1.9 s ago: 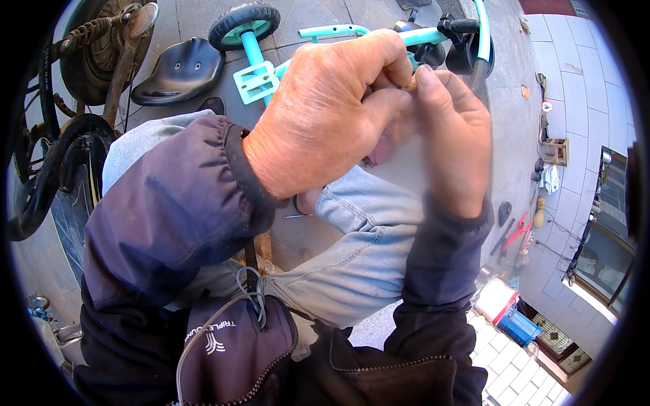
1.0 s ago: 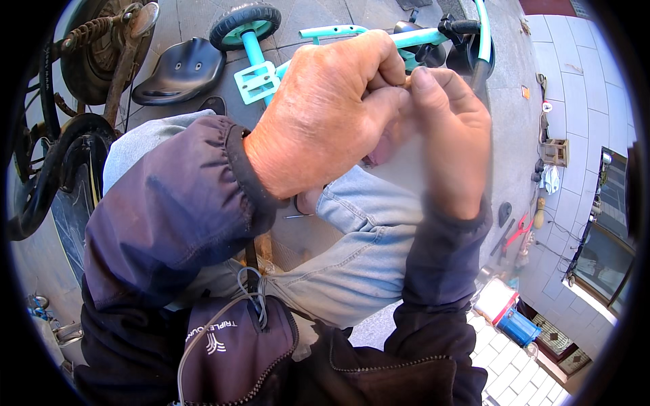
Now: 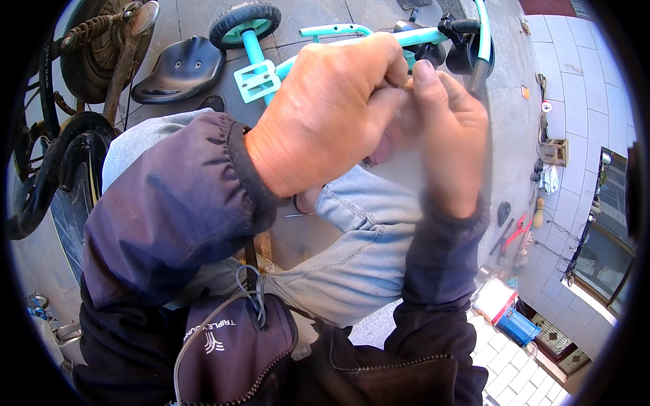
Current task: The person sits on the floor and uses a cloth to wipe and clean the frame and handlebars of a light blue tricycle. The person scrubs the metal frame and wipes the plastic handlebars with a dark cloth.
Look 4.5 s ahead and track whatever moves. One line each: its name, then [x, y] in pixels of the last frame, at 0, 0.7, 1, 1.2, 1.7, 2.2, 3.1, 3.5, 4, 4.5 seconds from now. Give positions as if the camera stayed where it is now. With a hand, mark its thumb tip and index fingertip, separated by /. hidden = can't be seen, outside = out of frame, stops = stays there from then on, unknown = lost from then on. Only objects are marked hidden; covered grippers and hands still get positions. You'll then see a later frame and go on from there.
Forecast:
small brass-colored bolt: [409, 84] [406, 85] [399, 85] [406, 86] [408, 91] [414, 89] [409, 81] [401, 75] [395, 73] [397, 68]
left hand: [392, 95]/[390, 90] [388, 95]/[386, 89] [386, 94]/[383, 88] [388, 98]/[385, 93] [391, 101]/[389, 95] [399, 101]/[397, 95] [396, 94]/[396, 92] [389, 92]/[385, 92] [385, 86]/[384, 84] [386, 66]/[391, 63]
right hand: [424, 64]/[403, 93] [418, 65]/[397, 90] [422, 61]/[394, 93] [420, 64]/[395, 101] [426, 65]/[395, 104] [444, 60]/[405, 109] [427, 63]/[402, 90] [412, 66]/[397, 72] [406, 75]/[401, 59] [407, 79]/[405, 58]

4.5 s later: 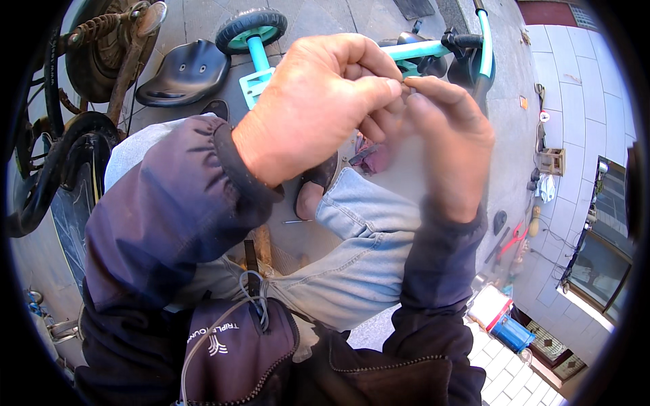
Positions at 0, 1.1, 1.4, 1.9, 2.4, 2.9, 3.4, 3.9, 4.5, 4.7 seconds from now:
left hand: [396, 87]/[400, 83] [397, 89]/[397, 87] [398, 89]/[398, 90] [402, 98]/[401, 94] [399, 95]/[401, 96] [395, 99]/[398, 98] [392, 103]/[395, 102] [406, 103]/[388, 107] [403, 81]/[394, 113] [403, 84]/[390, 117]
right hand: [414, 100]/[413, 78] [415, 103]/[417, 79] [415, 103]/[414, 79] [418, 97]/[411, 90] [417, 99]/[411, 96] [411, 101]/[404, 103] [408, 100]/[395, 112] [426, 92]/[406, 120] [411, 97]/[398, 110] [405, 101]/[394, 107]

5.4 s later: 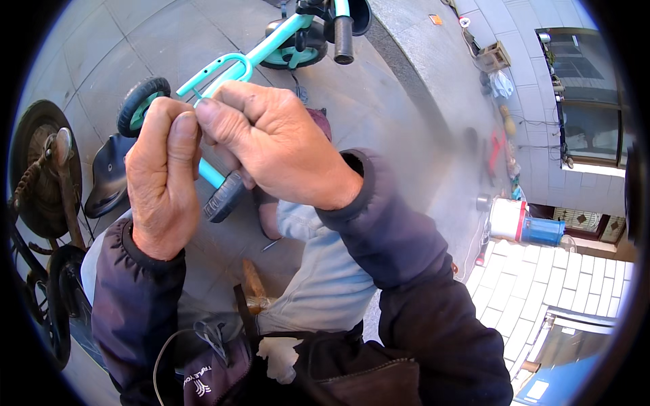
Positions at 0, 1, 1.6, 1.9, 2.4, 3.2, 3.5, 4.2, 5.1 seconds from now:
small brass-colored bolt: [197, 105] [194, 116] [206, 119] [213, 122] [224, 113] [221, 109] [223, 106] stops
left hand: [188, 118]/[197, 138] [178, 111]/[190, 147] [205, 131]/[198, 135] [212, 134]/[204, 125] [220, 132]/[212, 121] [217, 119]/[214, 107] [214, 118]/[213, 109] [220, 121]/[214, 114] [222, 127]/[213, 113]
right hand: [204, 110]/[212, 141] [199, 122]/[206, 124] [214, 105]/[210, 143] [220, 107]/[223, 146] [230, 92]/[225, 128] [223, 93]/[229, 127] [226, 89]/[230, 125] [228, 91]/[231, 127] [232, 92]/[229, 123]

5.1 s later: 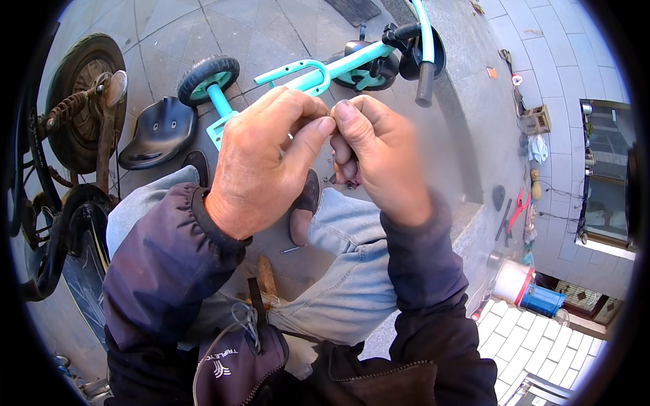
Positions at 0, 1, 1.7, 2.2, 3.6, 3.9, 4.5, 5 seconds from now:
left hand: [321, 130]/[318, 115] [324, 130]/[319, 118] [312, 116]/[315, 112] [317, 120]/[317, 114] [317, 123]/[316, 114] [315, 121]/[314, 115] [315, 123]/[309, 118] [319, 130]/[315, 121]
right hand: [343, 104]/[327, 129] [338, 104]/[327, 134] [338, 119]/[333, 98] [335, 115]/[330, 113] [339, 108]/[325, 126] [339, 111]/[325, 117] [336, 110]/[320, 124] [337, 114]/[323, 126]

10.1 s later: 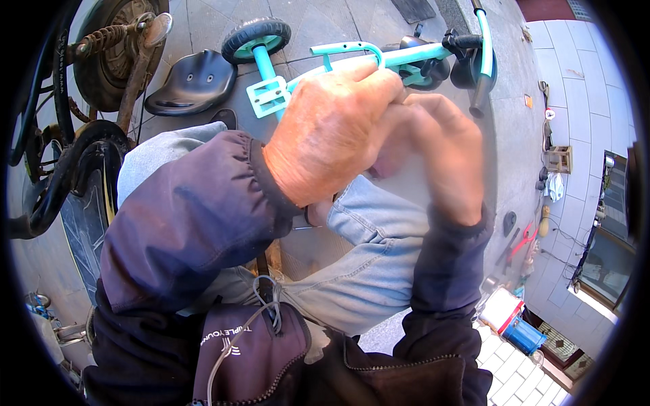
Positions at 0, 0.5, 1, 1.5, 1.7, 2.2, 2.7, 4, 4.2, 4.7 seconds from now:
small brass-colored bolt: [402, 100] [405, 103] [402, 101] [405, 101] [400, 101] [410, 103] [407, 105] [423, 95] [419, 89] [313, 83]
left hand: [390, 108]/[390, 100] [388, 110]/[389, 102] [386, 107]/[392, 94] [394, 106]/[392, 102] [394, 98]/[393, 106] [390, 103]/[396, 94] [387, 108]/[396, 99] [372, 39]/[370, 65] outside/[302, 7] [231, 91]/[238, 95]
right hand: [417, 105]/[401, 107] [418, 104]/[402, 104] [418, 102]/[401, 106] [414, 104]/[406, 98] [406, 108]/[403, 97] [427, 94]/[404, 108] [420, 100]/[399, 110] [434, 98]/[422, 90] [424, 97]/[417, 77] [319, 90]/[311, 84]

